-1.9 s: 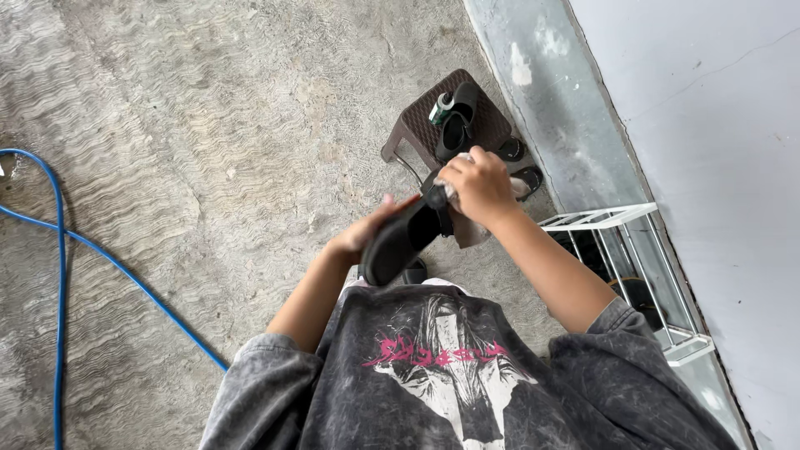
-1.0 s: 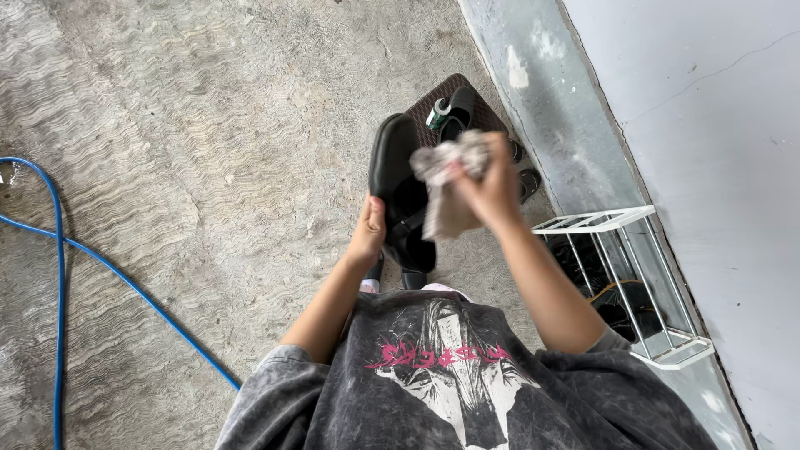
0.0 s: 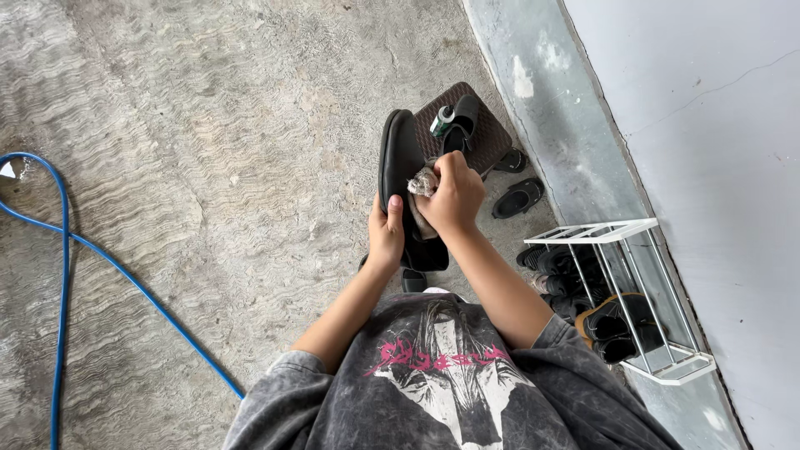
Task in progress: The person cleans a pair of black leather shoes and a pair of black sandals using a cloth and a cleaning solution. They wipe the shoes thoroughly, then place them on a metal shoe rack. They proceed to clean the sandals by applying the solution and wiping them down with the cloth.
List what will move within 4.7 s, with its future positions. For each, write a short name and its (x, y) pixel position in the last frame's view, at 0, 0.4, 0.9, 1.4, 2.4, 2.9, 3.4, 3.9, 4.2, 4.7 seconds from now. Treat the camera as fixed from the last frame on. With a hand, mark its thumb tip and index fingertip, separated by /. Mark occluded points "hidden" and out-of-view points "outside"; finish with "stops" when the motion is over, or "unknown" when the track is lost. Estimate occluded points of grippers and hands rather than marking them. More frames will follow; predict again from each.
black leather strap shoe: (405, 190) (403, 176) (359, 172) (409, 211) (418, 233) (417, 229) (416, 229) (410, 231) (416, 220) (419, 211)
beige cleaning cloth: (424, 198) (425, 197) (447, 190) (430, 180) (468, 192) (458, 172) (448, 187) (425, 208) (433, 199) (438, 195)
left hand: (395, 194)/(399, 183) (406, 201)/(379, 167) (352, 185)/(332, 161) (381, 196)/(407, 198) (393, 213)/(417, 221) (412, 212)/(413, 189) (419, 219)/(415, 187) (404, 213)/(412, 202) (410, 206)/(415, 205) (410, 204)/(413, 197)
right hand: (420, 174)/(436, 169) (421, 169)/(432, 166) (454, 167)/(460, 170) (419, 204)/(437, 169) (463, 156)/(482, 149) (449, 160)/(456, 140) (441, 173)/(444, 167) (413, 200)/(426, 195) (429, 190)/(439, 187) (435, 195)/(443, 184)

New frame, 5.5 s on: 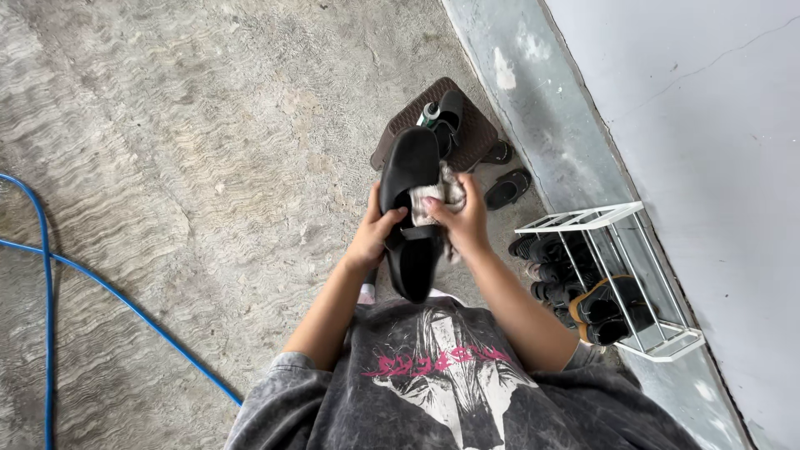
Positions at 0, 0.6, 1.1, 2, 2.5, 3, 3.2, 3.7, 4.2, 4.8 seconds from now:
black leather strap shoe: (411, 212) (394, 205) (383, 199) (386, 179) (369, 178) (368, 181) (375, 188) (376, 192) (396, 163) (417, 184)
beige cleaning cloth: (439, 202) (423, 207) (420, 210) (397, 200) (418, 221) (427, 219) (425, 223) (444, 240) (439, 242) (482, 195)
left hand: (404, 212)/(393, 179) (377, 194)/(374, 168) (360, 180)/(363, 164) (382, 195)/(381, 178) (352, 183)/(359, 174) (349, 188)/(358, 179) (353, 193)/(363, 186) (364, 199)/(373, 192) (412, 232)/(391, 197) (395, 232)/(365, 202)
right hand: (428, 201)/(448, 181) (420, 218)/(420, 209) (414, 212)/(418, 214) (396, 215)/(392, 193) (414, 236)/(409, 218) (417, 232)/(419, 221) (414, 241)/(413, 231) (419, 234)/(426, 208) (423, 230)/(425, 219) (488, 168)/(512, 150)

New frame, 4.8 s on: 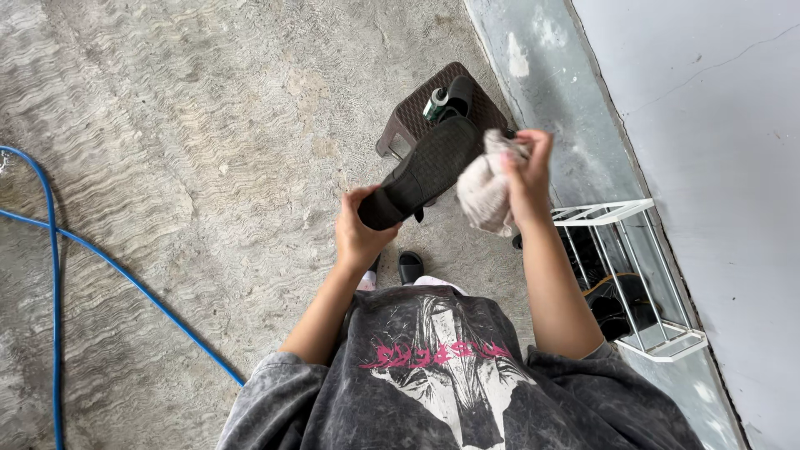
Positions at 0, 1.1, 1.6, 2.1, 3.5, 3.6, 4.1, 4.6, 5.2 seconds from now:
black leather strap shoe: (421, 172) (416, 177) (421, 178) (428, 197) (410, 191) (411, 191) (402, 174) (407, 173) (386, 167)
beige cleaning cloth: (488, 185) (419, 198) (412, 207) (489, 180) (456, 177) (466, 170) (441, 181) (422, 215) (428, 218)
left hand: (398, 221)/(367, 190) (388, 228)/(368, 215) (389, 224)/(371, 213) (391, 236)/(374, 221) (381, 230)/(361, 220) (383, 232)/(362, 221) (388, 219)/(349, 205) (379, 198)/(367, 199) (371, 192)/(386, 189)
right hand: (495, 157)/(520, 138) (410, 211)/(402, 189) (400, 225)/(400, 207) (482, 173)/(488, 162) (453, 163)/(455, 153) (461, 156)/(463, 146) (438, 170)/(444, 161) (401, 228)/(401, 218) (409, 240)/(405, 226)

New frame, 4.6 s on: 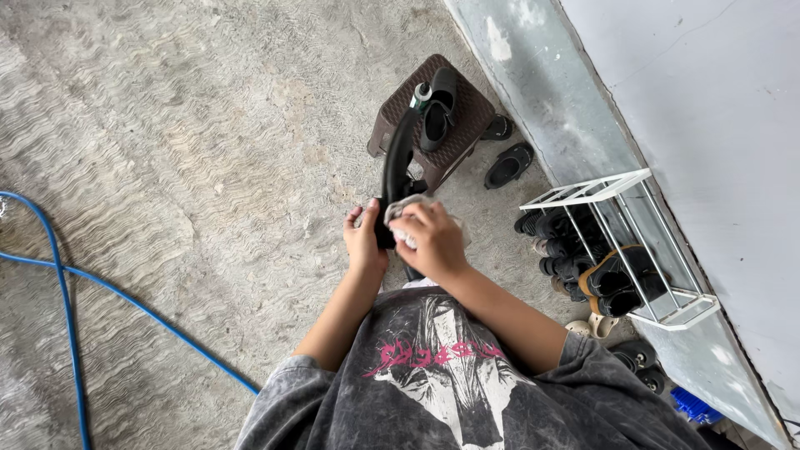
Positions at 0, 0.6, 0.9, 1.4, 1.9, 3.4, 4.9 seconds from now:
black leather strap shoe: (398, 175) (376, 172) (392, 159) (379, 168) (386, 180) (419, 174) (413, 221)
beige cleaning cloth: (415, 217) (423, 222) (424, 201) (436, 206) (449, 219) (437, 207) (461, 200)
left hand: (371, 203)/(360, 205) (363, 199)/(378, 194) (399, 205)/(404, 199) (389, 197)/(400, 204) (388, 205)/(402, 205) (382, 212)/(391, 193) (392, 248)/(379, 205)
right hand: (396, 233)/(394, 223) (405, 244)/(400, 231) (410, 210)/(408, 201) (406, 229)/(402, 219) (445, 202)/(454, 192) (433, 208)/(437, 199) (455, 178)/(460, 171)

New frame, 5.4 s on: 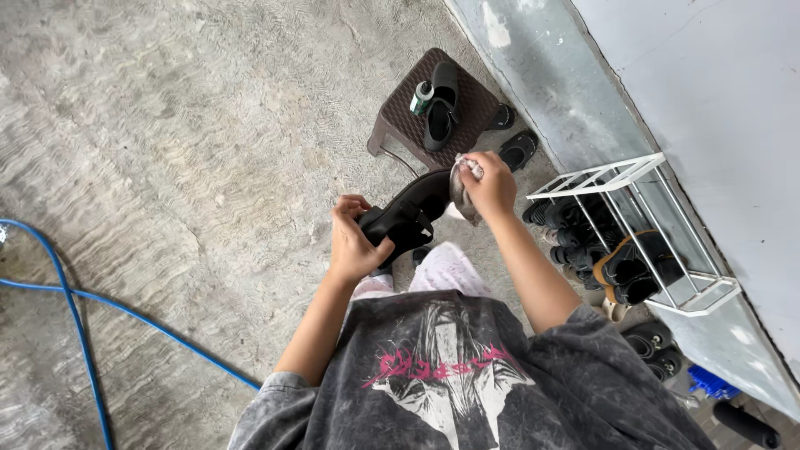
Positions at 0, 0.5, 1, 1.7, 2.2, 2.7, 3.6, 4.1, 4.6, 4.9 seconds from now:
black leather strap shoe: (409, 215) (414, 140) (385, 101) (383, 73) stops
black leather strap shoe: (440, 106) (440, 106) (440, 106) (440, 106) (440, 106) (408, 113) (384, 82) (426, 106) (427, 95) (418, 89)
beige cleaning cloth: (462, 188) (442, 158) (450, 119) (452, 111) stops
green spray bottle: (421, 98) (421, 98) (421, 98) (423, 87) (461, 129) (449, 139) (473, 101) (490, 126) (495, 151) (476, 165)
left hand: (387, 234)/(355, 204) (376, 199)/(349, 181) (361, 192)/(350, 174) (376, 152)/(365, 133) (383, 146)/(376, 148) (403, 161)/(393, 157) (373, 148)/(363, 130) (392, 164)/(393, 137) (380, 130)/(407, 136) (376, 119)/(414, 129)
right hand: (458, 168)/(464, 162) (441, 158)/(447, 151) (450, 122)/(455, 113) (416, 109)/(426, 97) (453, 134)/(467, 120) (432, 149)/(445, 118) (479, 85)/(487, 64) (471, 111)/(498, 73) (479, 127)/(507, 98) (456, 147)/(482, 112)

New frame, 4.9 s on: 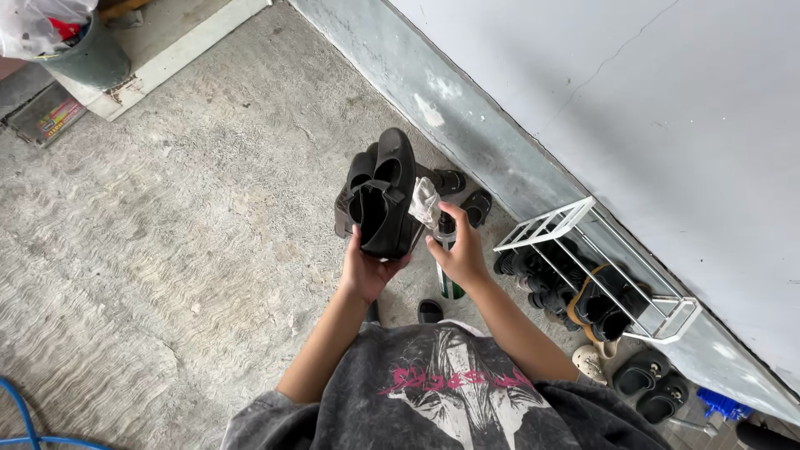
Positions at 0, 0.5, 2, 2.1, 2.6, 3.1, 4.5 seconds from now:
black leather strap shoe: (385, 195) (384, 184) (399, 210) (398, 211) (397, 206) (402, 197) (367, 195)
green spray bottle: (448, 254) (443, 266) (448, 248) (449, 248) (470, 234) (468, 239) (456, 252)
left hand: (354, 226)/(388, 227) (352, 216)/(386, 216) (376, 248)/(347, 219) (376, 249)/(347, 219) (377, 242)/(341, 222) (359, 236)/(369, 223) (398, 248)/(371, 228)
right hand: (427, 238)/(443, 206) (418, 254)/(430, 224) (424, 233)/(434, 203) (425, 230)/(437, 202) (457, 211)/(477, 181) (450, 216)/(468, 190) (442, 212)/(436, 234)

